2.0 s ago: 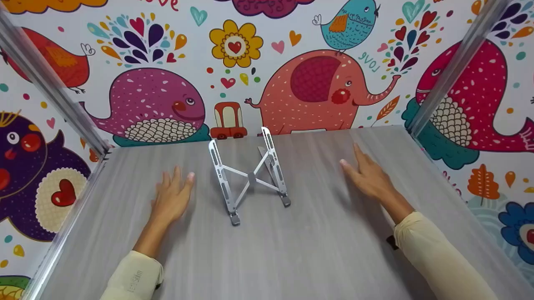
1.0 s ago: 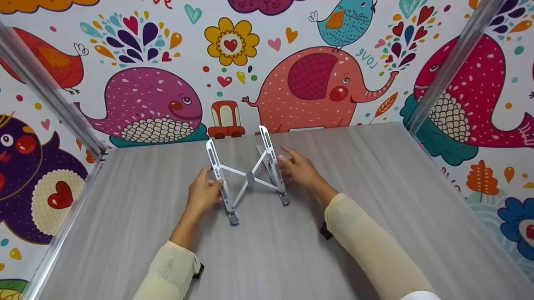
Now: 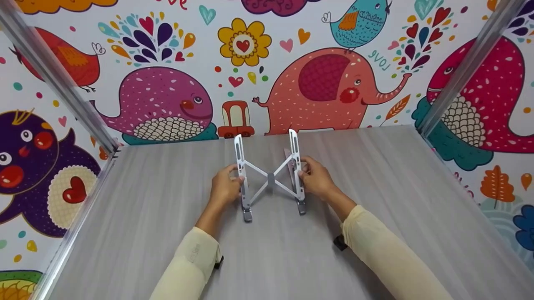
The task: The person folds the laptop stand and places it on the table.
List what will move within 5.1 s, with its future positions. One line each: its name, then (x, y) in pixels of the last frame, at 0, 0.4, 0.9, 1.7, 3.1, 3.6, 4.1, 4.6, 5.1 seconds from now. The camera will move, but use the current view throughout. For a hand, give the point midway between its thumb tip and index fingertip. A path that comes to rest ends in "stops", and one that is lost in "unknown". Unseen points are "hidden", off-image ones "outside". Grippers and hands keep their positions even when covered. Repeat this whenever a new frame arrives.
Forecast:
silver folding laptop stand: (270, 178) (290, 179) (289, 179) (289, 179) (288, 173) (287, 170) stops
left hand: (242, 175) (261, 173) (261, 178) (262, 178) (270, 177) (274, 176) (278, 175) stops
right hand: (297, 170) (317, 172) (315, 172) (314, 172) (306, 172) (299, 173) (294, 173) (291, 174) (287, 174)

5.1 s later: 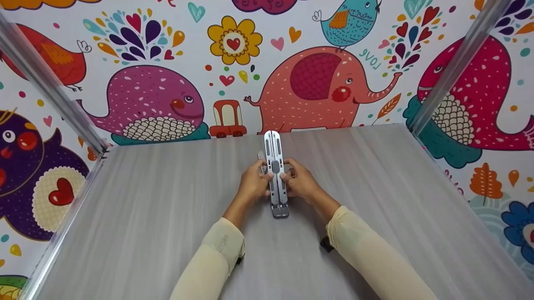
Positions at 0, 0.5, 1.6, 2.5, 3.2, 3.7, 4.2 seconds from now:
left hand: (272, 173) (271, 174) (271, 186) (274, 198) (274, 197) (275, 195) (251, 193)
right hand: (279, 173) (276, 173) (279, 151) (263, 143) (270, 143) (281, 143) (288, 146)

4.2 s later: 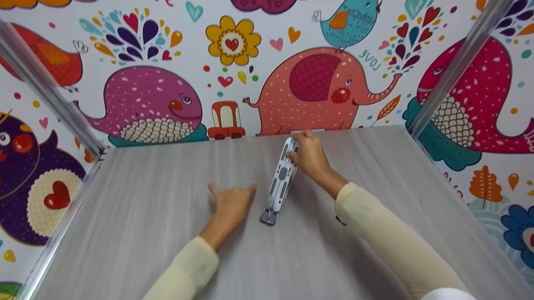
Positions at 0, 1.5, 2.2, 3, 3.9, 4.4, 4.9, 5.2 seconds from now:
left hand: (250, 195) (269, 203) (259, 196) (252, 190) (245, 200) (239, 202) (237, 199) (237, 195)
right hand: (287, 147) (291, 149) (296, 151) (299, 157) (301, 174) (300, 177) (302, 182) (305, 187)

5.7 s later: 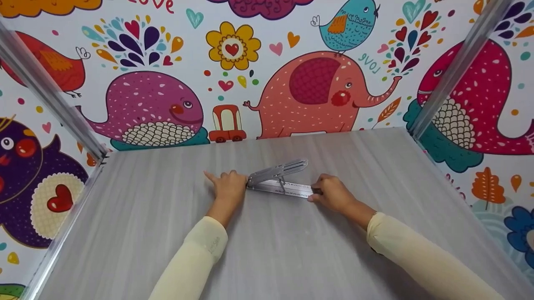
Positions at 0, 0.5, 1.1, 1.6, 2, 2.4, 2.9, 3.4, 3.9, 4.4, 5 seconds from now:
silver folding laptop stand: (279, 180) (279, 181) (279, 180) (280, 181) (281, 181) (281, 182) (282, 185) (282, 187) (283, 191) stops
left hand: (242, 186) (241, 182) (244, 183) (268, 174) (270, 174) (271, 175) (271, 176) (271, 176) (276, 176) stops
right hand: (309, 197) (309, 206) (309, 207) (310, 201) (310, 202) (310, 205) (308, 211) (302, 221) (296, 229) (292, 233) (287, 234)

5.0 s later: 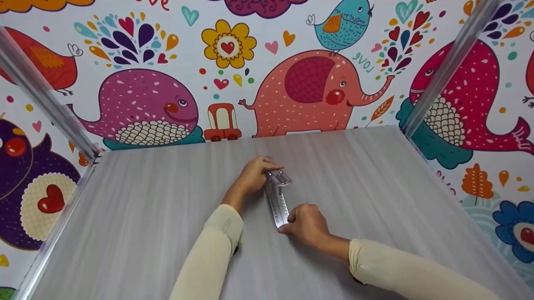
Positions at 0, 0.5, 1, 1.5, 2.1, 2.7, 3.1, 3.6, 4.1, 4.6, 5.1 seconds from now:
left hand: (274, 174) (273, 175) (272, 174) (261, 176) (267, 194) (265, 191) (262, 185) (266, 183) (265, 187) (272, 206) (277, 220)
right hand: (284, 232) (279, 233) (281, 235) (287, 193) (279, 196) (278, 192) (277, 186) (276, 178) (274, 187) (272, 204) (278, 221)

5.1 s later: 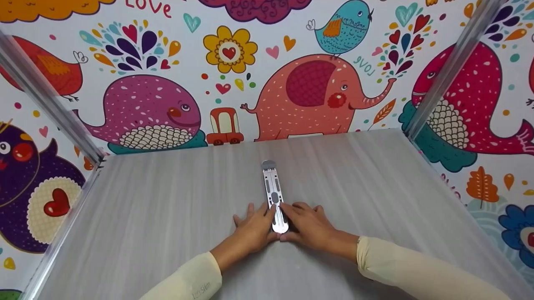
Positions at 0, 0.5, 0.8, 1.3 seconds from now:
silver folding laptop stand: (275, 197) (276, 194) (279, 185) hidden
left hand: (278, 224) (280, 219) (282, 210) unknown
right hand: (280, 225) (282, 219) (283, 211) unknown

